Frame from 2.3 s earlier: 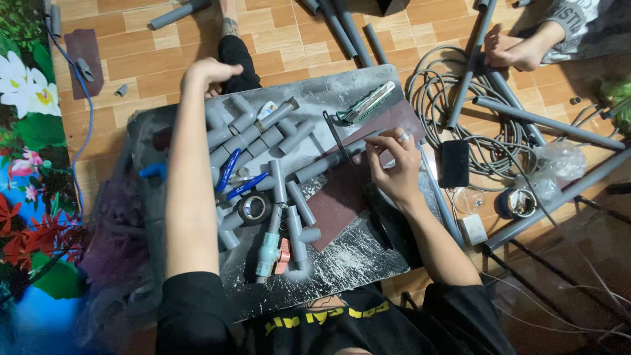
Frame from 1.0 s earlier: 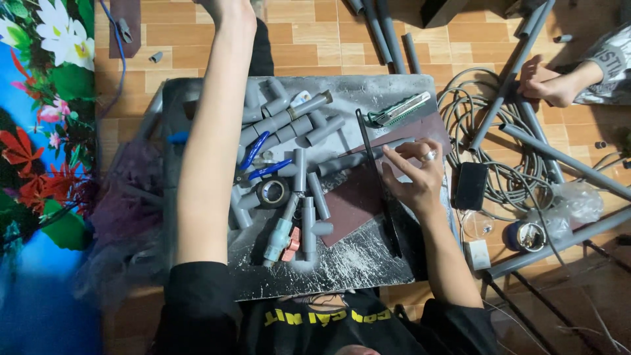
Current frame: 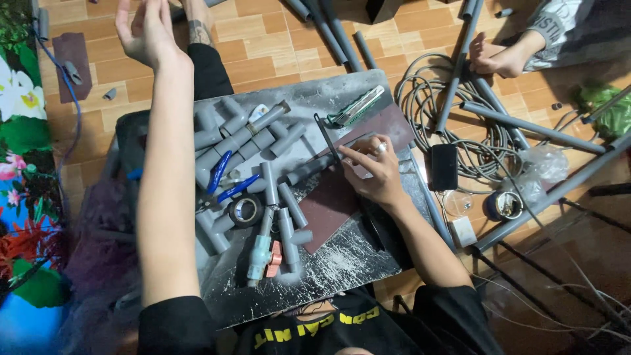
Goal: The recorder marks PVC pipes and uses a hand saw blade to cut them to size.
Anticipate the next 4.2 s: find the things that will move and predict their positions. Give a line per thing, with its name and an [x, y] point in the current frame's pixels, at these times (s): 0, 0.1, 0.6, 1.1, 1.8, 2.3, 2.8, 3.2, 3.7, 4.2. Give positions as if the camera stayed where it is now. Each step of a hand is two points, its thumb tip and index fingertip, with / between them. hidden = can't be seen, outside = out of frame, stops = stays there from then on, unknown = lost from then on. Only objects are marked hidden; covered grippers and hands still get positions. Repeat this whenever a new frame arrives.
small black paint-stained table: [271, 197] [271, 197] [271, 197] [271, 197] [286, 208] [281, 207] [290, 214] [281, 208] stops
left hand: outside outside [146, 16]/[123, 13] unknown
right hand: [348, 162]/[341, 148] [349, 162]/[343, 146] [349, 158]/[345, 141] [345, 162]/[350, 134] [420, 173]/[408, 175] [423, 177]/[417, 158] [431, 185]/[427, 159] [407, 184]/[407, 154] [408, 182]/[408, 154] [397, 161]/[418, 152]

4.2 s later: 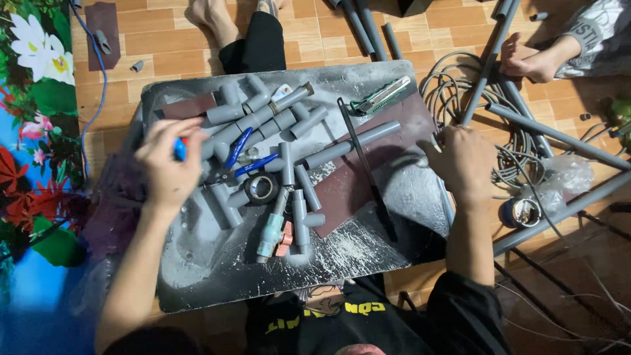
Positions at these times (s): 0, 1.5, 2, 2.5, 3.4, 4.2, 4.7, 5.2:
left hand: [195, 130]/[197, 123] [309, 182]/[318, 174] stops
right hand: [415, 143]/[437, 135] [354, 151]/[361, 143] [357, 152]/[364, 145] [358, 151]/[366, 147] [355, 152]/[366, 148] [354, 151]/[365, 149] [353, 146]/[363, 143] [372, 131]/[375, 132]

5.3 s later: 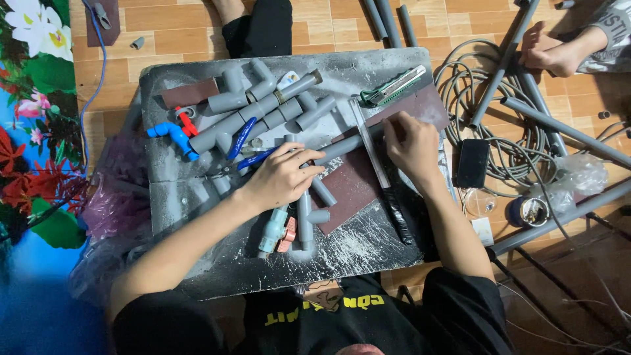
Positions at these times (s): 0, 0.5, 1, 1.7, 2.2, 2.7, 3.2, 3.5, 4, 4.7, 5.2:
right hand: [385, 122]/[389, 124] [448, 91]/[446, 98] [432, 96]/[431, 102] [424, 101]/[424, 100] [408, 111]/[416, 95] [405, 110]/[408, 115] [401, 113]/[405, 102] [400, 113]/[401, 100] [389, 122]/[393, 94] [366, 142]/[369, 129] [365, 145]/[371, 123]

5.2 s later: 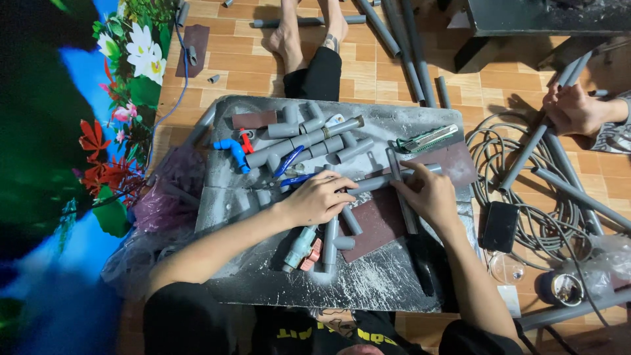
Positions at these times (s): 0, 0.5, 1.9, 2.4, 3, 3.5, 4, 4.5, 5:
saw blade with black taped handle: [409, 219] [413, 224] [404, 214] [403, 214] [404, 213] [408, 221] [402, 213] [405, 206] [410, 210]
left hand: [345, 205]/[352, 201] [344, 205]/[350, 200] [340, 201]/[354, 188] [341, 200]/[353, 188] [343, 200]/[354, 189] [364, 193]/[391, 157] [370, 183]/[396, 158] [367, 184]/[391, 154] [378, 189]/[375, 174]
right hand: [394, 184]/[402, 165] [395, 187]/[395, 166] [393, 186]/[391, 158] [394, 189]/[389, 159] [394, 190]/[388, 160] [393, 194]/[391, 163] [393, 193]/[406, 167] [410, 240]/[416, 232] [415, 250]/[417, 216]

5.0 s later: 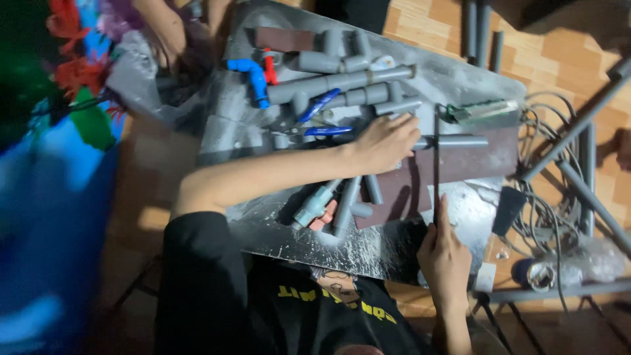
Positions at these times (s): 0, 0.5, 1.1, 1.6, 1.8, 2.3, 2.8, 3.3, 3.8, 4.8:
saw blade with black taped handle: [437, 185] [432, 161] [432, 139] [433, 138] [433, 164] [432, 150] [451, 146] [438, 151] [431, 158] [432, 155]
left hand: [408, 156]/[410, 138] [404, 154]/[408, 138] [405, 153]/[405, 142] [403, 153]/[407, 139] [403, 154]/[405, 143] [402, 156]/[405, 145] [397, 156]/[407, 132] [288, 75]/[295, 60] [299, 108]/[321, 108] [315, 138]/[318, 90]
right hand: [432, 228]/[445, 195] [428, 204]/[440, 170] [432, 186]/[444, 151] [432, 185]/[442, 148] [434, 203]/[444, 166] [430, 194]/[440, 158] [439, 195]/[465, 163] [425, 201]/[442, 169] [408, 181]/[412, 163] [454, 178]/[470, 159]

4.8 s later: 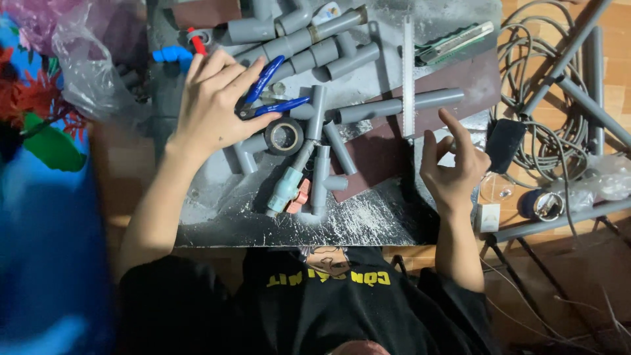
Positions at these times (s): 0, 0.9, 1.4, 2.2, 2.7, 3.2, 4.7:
small black paint-stained table: [323, 113] [310, 112] [290, 106] [320, 108] [320, 108] hidden [330, 83]
left hand: [274, 117]/[263, 62] [214, 122]/[214, 88] [91, 92]/[88, 86] [126, 82]/[141, 68] [219, 48]/[235, 41] unknown
right hand: [433, 133]/[446, 110] [473, 206]/[467, 202] [461, 205]/[448, 206] [439, 121]/[444, 99] [327, 46]/[308, 25] [346, 59]/[325, 39] [464, 128]/[486, 107]

